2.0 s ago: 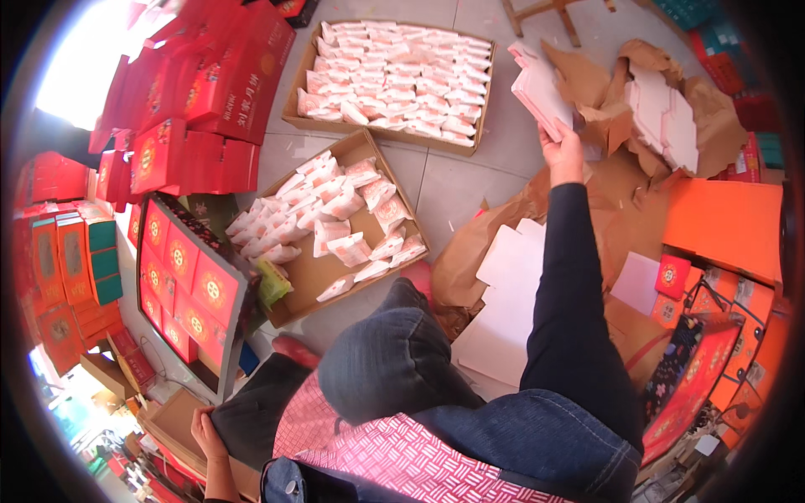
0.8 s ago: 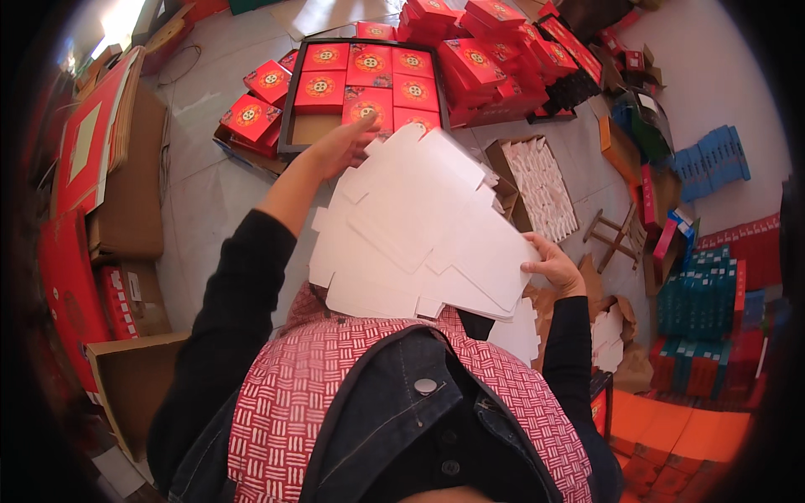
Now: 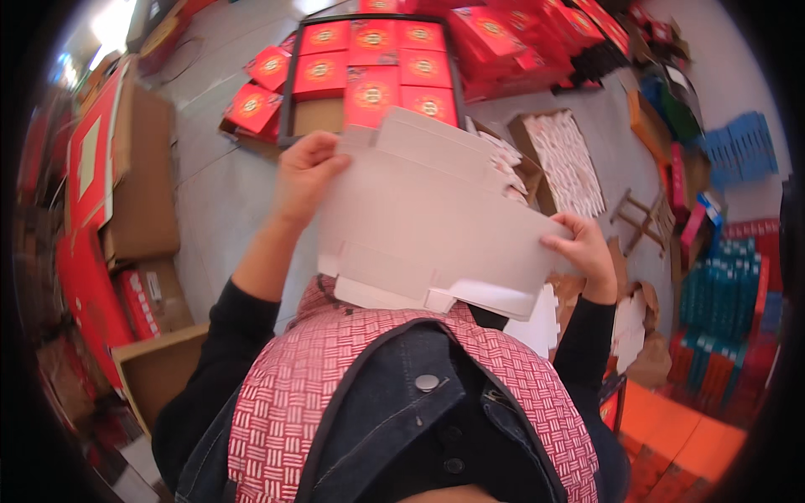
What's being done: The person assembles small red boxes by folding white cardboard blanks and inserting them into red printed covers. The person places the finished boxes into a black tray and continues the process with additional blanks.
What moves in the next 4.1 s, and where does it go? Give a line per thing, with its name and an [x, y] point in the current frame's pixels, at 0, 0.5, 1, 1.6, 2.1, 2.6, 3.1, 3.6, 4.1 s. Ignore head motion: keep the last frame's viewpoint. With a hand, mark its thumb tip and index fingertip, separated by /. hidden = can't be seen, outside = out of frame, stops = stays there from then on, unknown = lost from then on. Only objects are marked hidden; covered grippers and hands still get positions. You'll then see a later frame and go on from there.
flat red-and-white box blank: [434, 207] [427, 198] [585, 73] [476, 222] [497, 211] [491, 202] [489, 201] [487, 204] [450, 188]
left hand: [343, 162]/[344, 148] [336, 157]/[343, 136] outside [433, 242]/[442, 238] [479, 237]/[484, 182] [467, 235]/[476, 181] [463, 239]/[475, 198] [456, 232]/[467, 207] [406, 272]/[414, 264]
right hand: [541, 238]/[541, 221] [551, 229]/[554, 216] [684, 113]/[675, 89] [570, 194]/[581, 178] [532, 237]/[533, 208] [506, 257]/[515, 217] [498, 256]/[506, 216] [498, 253]/[503, 229] [448, 283]/[451, 278]

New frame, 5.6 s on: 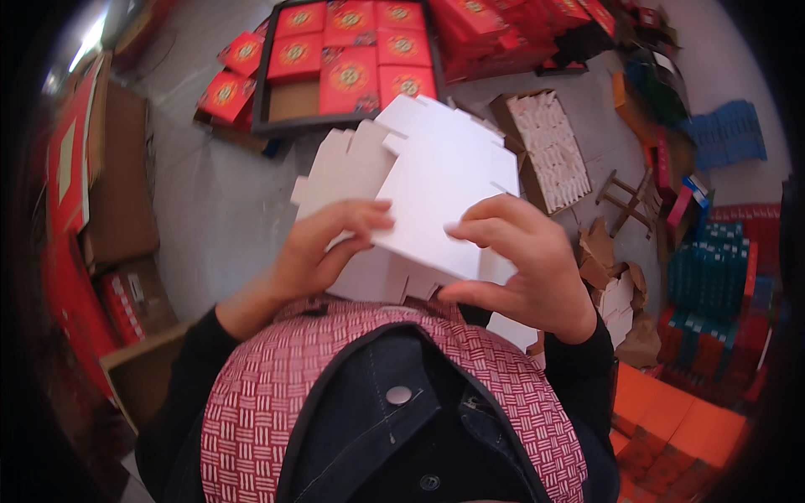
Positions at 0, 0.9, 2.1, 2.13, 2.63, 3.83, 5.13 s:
flat red-and-white box blank: [443, 182] [420, 188] [431, 174] [431, 180] [601, 174] [475, 162] [475, 162]
small red folding box with gold emblem: hidden hidden hidden hidden [423, 196] [444, 242] [437, 259]
left hand: [365, 241]/[365, 238] [353, 196]/[387, 191] [381, 239]/[390, 196] [382, 252]/[390, 196] [365, 221]/[361, 152] [421, 249]/[423, 237] [423, 254]/[431, 213]
right hand: [465, 284]/[476, 259] [441, 293]/[459, 290] [429, 271]/[430, 264] [433, 267]/[434, 260] [678, 210]/[670, 201] [494, 191]/[468, 194] [475, 221]/[442, 210]

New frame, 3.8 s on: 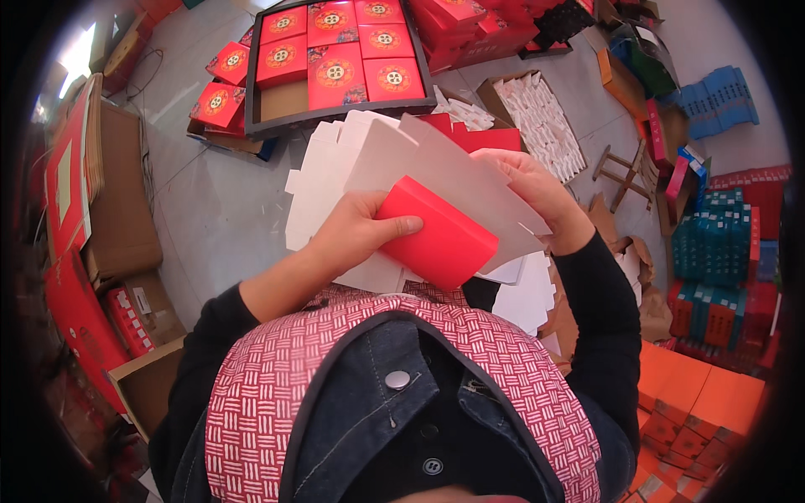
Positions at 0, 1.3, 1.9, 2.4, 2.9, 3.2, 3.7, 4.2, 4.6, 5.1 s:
small red folding box with gold emblem: [440, 214] [434, 228] [427, 238] [425, 236] [422, 236] [417, 236] [419, 238] [415, 239] [406, 228] [404, 229]
left hand: [419, 222]/[420, 212] [419, 223]/[424, 183] [408, 233]/[412, 207] [407, 231]/[404, 184] [403, 230]/[397, 187] [402, 230]/[399, 203] [399, 236]/[402, 212] [402, 229]/[392, 193] [397, 209]/[393, 186] [404, 200]/[406, 195]
right hand: [484, 158]/[459, 164] [468, 187]/[436, 183] [457, 207]/[428, 192] [456, 205]/[427, 188] [451, 210]/[425, 184] [445, 213]/[423, 179] [450, 217]/[427, 181] [445, 220]/[419, 184] [464, 222]/[430, 183] [469, 227]/[437, 184]

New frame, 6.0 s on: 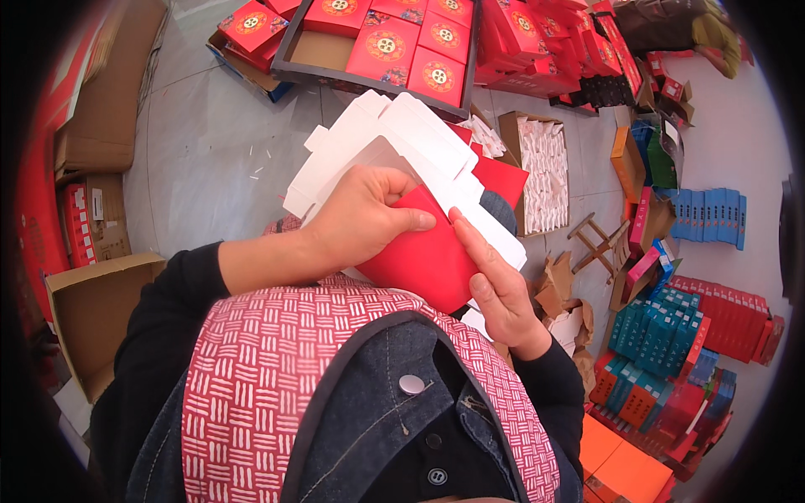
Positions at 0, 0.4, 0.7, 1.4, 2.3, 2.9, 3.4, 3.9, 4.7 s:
small red folding box with gold emblem: [421, 248] [418, 253] [450, 206] [423, 202] [436, 240] [431, 236] [434, 233] [418, 228] [424, 240]
left hand: [430, 217]/[430, 213] [423, 222]/[427, 212] [472, 148]/[460, 79] [414, 168]/[412, 117] [421, 185]/[438, 174] [422, 194]/[436, 148] [409, 179]/[424, 172] [409, 178]/[420, 162] [455, 205]/[462, 190]

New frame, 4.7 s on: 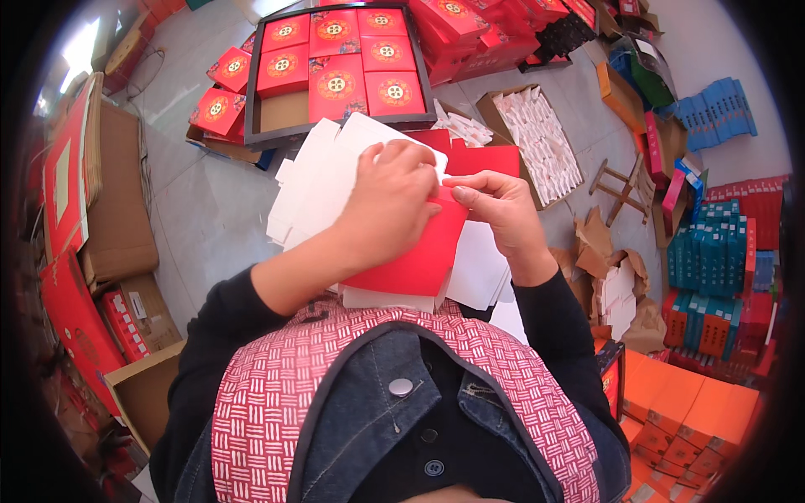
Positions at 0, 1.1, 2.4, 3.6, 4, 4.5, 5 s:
small red folding box with gold emblem: [413, 249] [396, 248] [392, 175] [392, 253] [384, 264] [386, 257] [386, 255]
left hand: [429, 207]/[429, 191] [399, 217]/[405, 189] [345, 154]/[367, 156] [351, 203]/[365, 195] [355, 211]/[372, 208] [355, 215]/[370, 205] [355, 215]/[360, 191]
right hand: [459, 188]/[451, 182] [445, 219]/[437, 186] [603, 213]/[600, 219] [450, 217]/[437, 199] [446, 229]/[435, 221] [409, 205]/[400, 195] [410, 210]/[386, 190]

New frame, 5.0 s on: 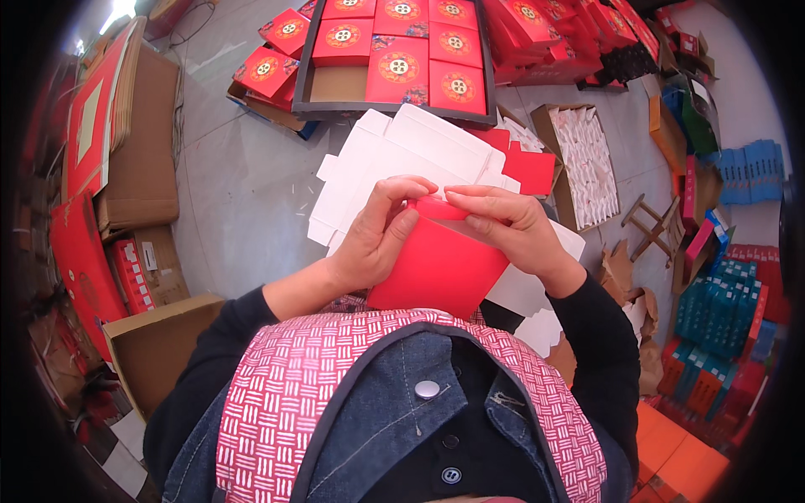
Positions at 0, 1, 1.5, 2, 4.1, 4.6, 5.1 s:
small red folding box with gold emblem: [436, 264] [439, 267] [449, 272] [449, 271] [436, 277] [503, 174] [465, 132]
left hand: [412, 216]/[423, 192] [420, 233]/[417, 221] [436, 244]/[432, 225] [437, 248]/[430, 226] [423, 222]/[439, 219] [399, 173]/[431, 174] [395, 151]/[408, 131]
right hand: [469, 221]/[449, 196] [503, 227]/[499, 213] [519, 240]/[507, 230] [508, 241]/[504, 234] [489, 275]/[467, 258] [497, 232]/[493, 197] [487, 182]/[470, 159]

